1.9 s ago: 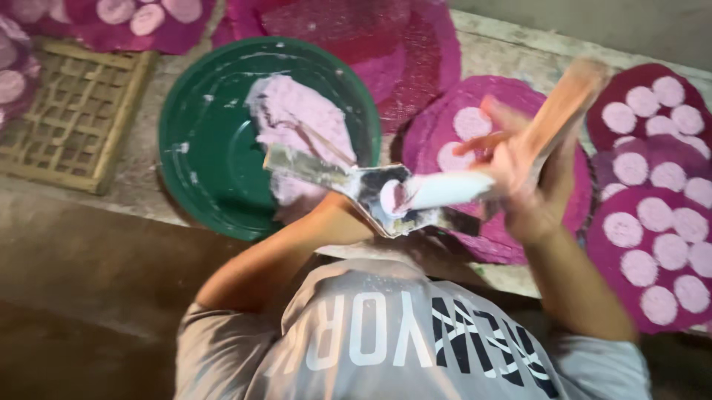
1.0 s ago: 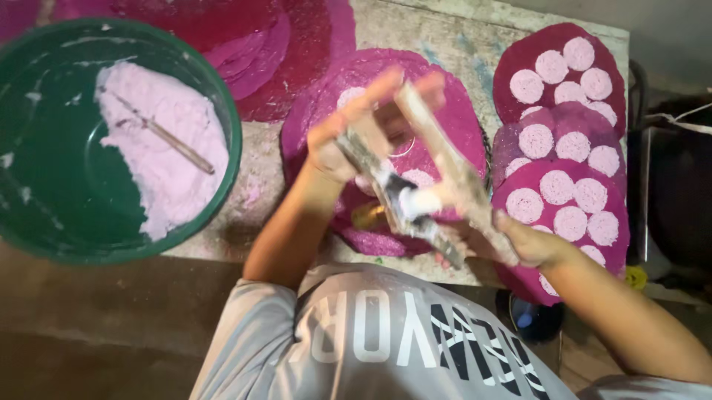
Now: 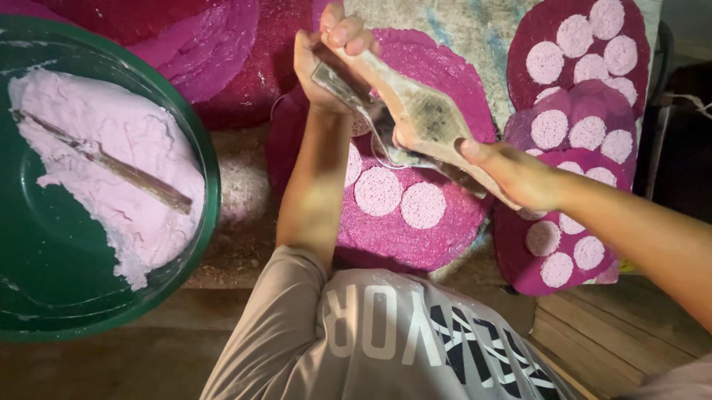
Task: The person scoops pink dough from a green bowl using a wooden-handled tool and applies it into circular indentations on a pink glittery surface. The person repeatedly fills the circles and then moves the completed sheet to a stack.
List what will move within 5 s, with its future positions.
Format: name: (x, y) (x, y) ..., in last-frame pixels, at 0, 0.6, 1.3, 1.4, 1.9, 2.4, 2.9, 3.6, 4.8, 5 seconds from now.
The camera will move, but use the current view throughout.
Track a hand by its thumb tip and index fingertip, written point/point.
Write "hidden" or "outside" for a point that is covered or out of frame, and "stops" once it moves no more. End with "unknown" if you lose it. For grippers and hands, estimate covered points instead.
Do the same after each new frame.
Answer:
wooden dough press with brass barrel: (417, 122) (426, 113) (432, 110) (438, 111) (508, 134) (601, 203) (633, 241) (617, 242) (592, 238) (581, 220)
white plastic ring mold: (394, 147) (394, 147) (394, 147) (394, 147) (394, 147) (404, 135) (329, 51) (472, 145) (464, 151) (460, 156)
left hand: (308, 39)/(326, 37) (338, 17)/(354, 22) (349, 12)/(368, 10) (350, 16)/(369, 11) (409, 118)/(394, 64) (411, 170)/(406, 99) (352, 116)/(269, 52) (470, 171)/(485, 101) (429, 172)/(442, 163) (421, 179)/(444, 157)
right hand: (473, 147)/(456, 181) (469, 142)/(466, 169) (480, 135)/(461, 162) (477, 135)/(463, 166) (545, 219)/(492, 163) (598, 275)/(563, 230) (621, 316)/(598, 246) (600, 317)/(570, 254) (588, 308)/(555, 252) (588, 291)/(543, 240)

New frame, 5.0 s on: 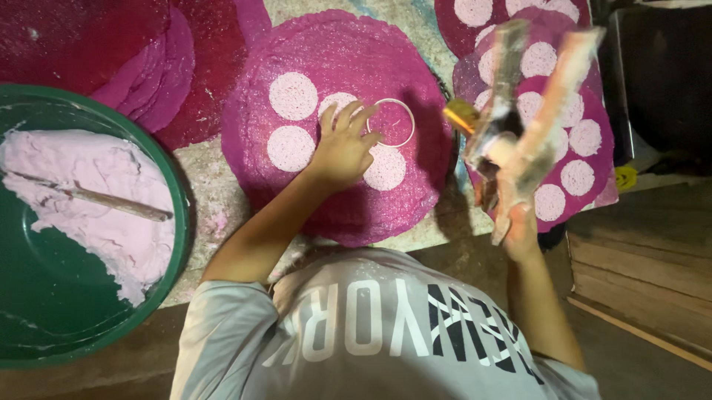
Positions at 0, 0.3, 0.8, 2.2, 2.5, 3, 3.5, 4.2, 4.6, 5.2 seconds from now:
wooden dough press with brass barrel: (512, 144) (419, 150) (386, 107) (394, 95) (401, 84) (553, 152) (572, 169) (569, 163) (569, 153) outside
white plastic ring mold: (390, 122) (377, 129) (377, 129) (377, 129) (377, 129) (389, 126) (395, 129) (387, 123) (383, 79) (361, 83)
left hand: (366, 154)/(381, 128) (315, 53)/(389, 35) (278, 41)/(304, 55) (307, 20)/(325, 38) (354, 50)/(372, 57) (400, 132)/(403, 132) (391, 147)/(411, 132) (403, 151)/(384, 86) (441, 155)/(456, 68) (379, 387)/(397, 345)
right hand: (533, 208)/(491, 177) (470, 161)/(439, 187) (423, 113)/(435, 158) (431, 105)/(432, 123) (455, 138)/(428, 142) (564, 213)/(516, 190) (581, 227)/(537, 192) (578, 226)/(534, 190) (544, 221)/(521, 210) (473, 390)/(470, 337)

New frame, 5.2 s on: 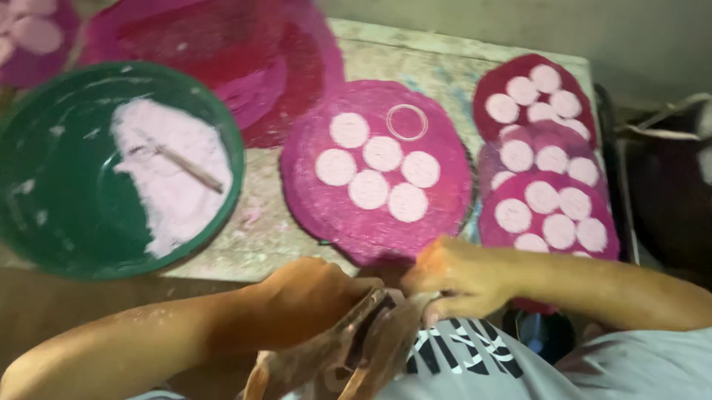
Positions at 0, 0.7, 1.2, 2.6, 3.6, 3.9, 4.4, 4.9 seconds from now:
wooden dough press with brass barrel: (362, 339) (74, 183) outside outside (53, 182) (59, 174) (7, 149) (37, 150)
wooden-handled knife: (180, 162) (180, 162) (199, 163) (150, 189) (159, 180) (205, 175) (174, 157) (229, 136)
left hand: (351, 320)/(375, 297) (90, 222)/(106, 205) (5, 181)/outside (30, 157)/outside (73, 196)/(42, 153) (94, 203)/(62, 160) (28, 160)/outside (53, 197)/(45, 177)
right hand: (429, 325)/(438, 302) (120, 119)/(92, 79) (210, 161)/(212, 169) (112, 212)/(89, 186) (98, 194)/(76, 183) (71, 201)/(59, 183) (103, 186)/(91, 159) (146, 152)/(135, 128)

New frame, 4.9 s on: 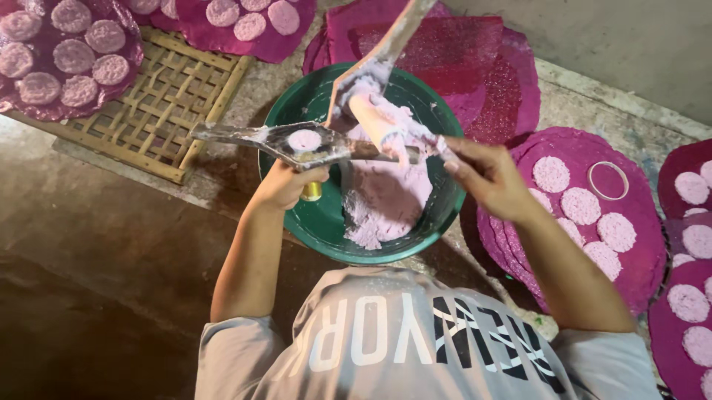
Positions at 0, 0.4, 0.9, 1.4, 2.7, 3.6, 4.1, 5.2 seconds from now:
wooden dough press with brass barrel: (328, 131) (326, 134) (454, 194) (586, 278) outside outside (665, 224) (618, 191)
wooden-handled knife: (434, 148) (420, 144) (389, 160) (361, 174) stops
white plastic ring mold: (607, 180) (607, 180) (607, 180) (607, 180) (607, 180) (600, 208) (606, 209) (606, 209)
pink mesh sheet with dough rounds: (576, 222) (576, 222) (576, 222) (576, 222) (619, 229) outside stops
left hand: (325, 174)/(324, 155) (315, 183)/(323, 152) (417, 236)/(437, 216) (544, 292)/(565, 275) (515, 201)/(508, 188) (579, 231)/(583, 214) (609, 159)/(632, 144) (559, 122)/(568, 128)
right hand: (453, 162)/(442, 137) (432, 173)/(422, 149) (542, 175)/(527, 98) (634, 325)/(701, 306) outside/(692, 273) outside/(677, 265) outside/(656, 274) (654, 215)/(636, 246)

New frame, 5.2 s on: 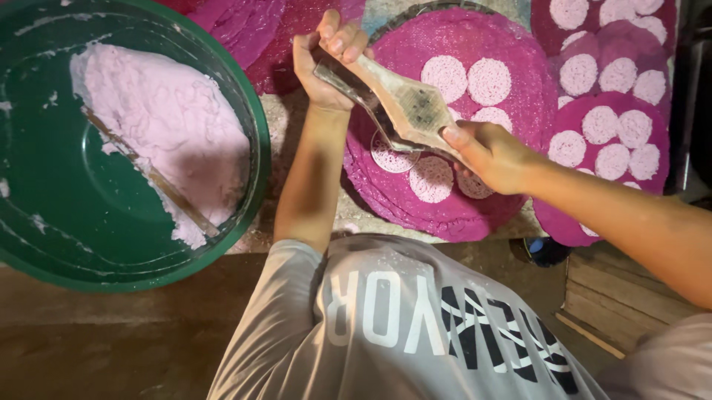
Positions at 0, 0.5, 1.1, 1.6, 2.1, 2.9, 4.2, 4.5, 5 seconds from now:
wooden dough press with brass barrel: (409, 109) (418, 102) (422, 104) (579, 122) (471, 109) (402, 81) (351, 62) outside (243, 36)
white plastic ring mold: (395, 148) (395, 148) (395, 148) (389, 132) (377, 109) stops
left hand: (311, 34)/(323, 41) (325, 33)/(337, 41) (365, 89)/(368, 71) (389, 160)/(394, 95) (366, 60)/(392, 5) (301, 23)/(318, 40) outside (241, 126)/(231, 104) (368, 145)/(357, 82)
right hand: (450, 129)/(453, 160) (464, 121)/(460, 154) (484, 163)/(450, 131) (603, 197)/(554, 133) (509, 143)/(474, 161) (432, 89)/(454, 117) (395, 74)/(400, 97) (296, 26)/(321, 19) (328, 15)/outside

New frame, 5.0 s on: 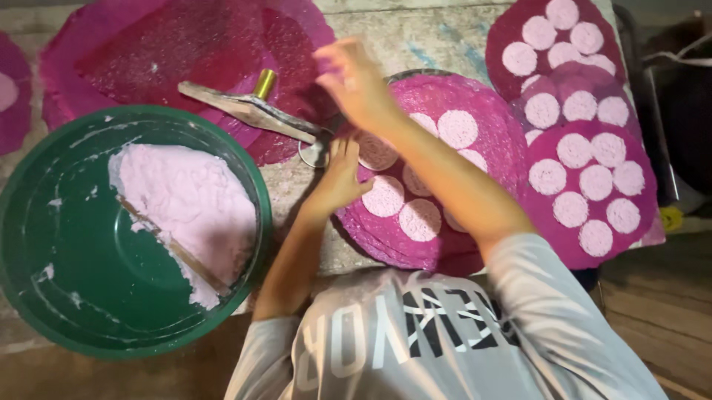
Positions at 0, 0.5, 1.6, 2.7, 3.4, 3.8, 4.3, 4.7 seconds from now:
wooden dough press with brass barrel: (254, 109) (254, 109) (254, 109) (254, 109) (254, 109) (254, 109) (254, 109) (274, 113)
white plastic ring mold: (377, 150) (353, 135) (337, 222) (337, 222) (337, 222) (337, 222) (337, 222) (334, 241)
pink mesh sheet with dough rounds: (428, 172) (428, 172) (433, 173) (598, 58) (535, 53) stops
stack of round pink mesh sheets: hidden hidden (416, 259) (416, 259) (474, 174) (469, 159) (465, 178) (465, 178)
left hand: (372, 181)/(355, 130) (363, 161)/(348, 114) (365, 177)/(354, 166) (561, 29)/(557, 30) (398, 133)/(387, 121) (402, 201)/(376, 178) (377, 223)/(357, 202) (335, 274)/(333, 269)
right hand: (325, 82)/(322, 59) (555, 182)/(556, 175) (533, 165)/(532, 165) outside (587, 146)/(596, 128) (561, 152)/(574, 149) (461, 150)/(493, 113) (309, 138)/(304, 116)

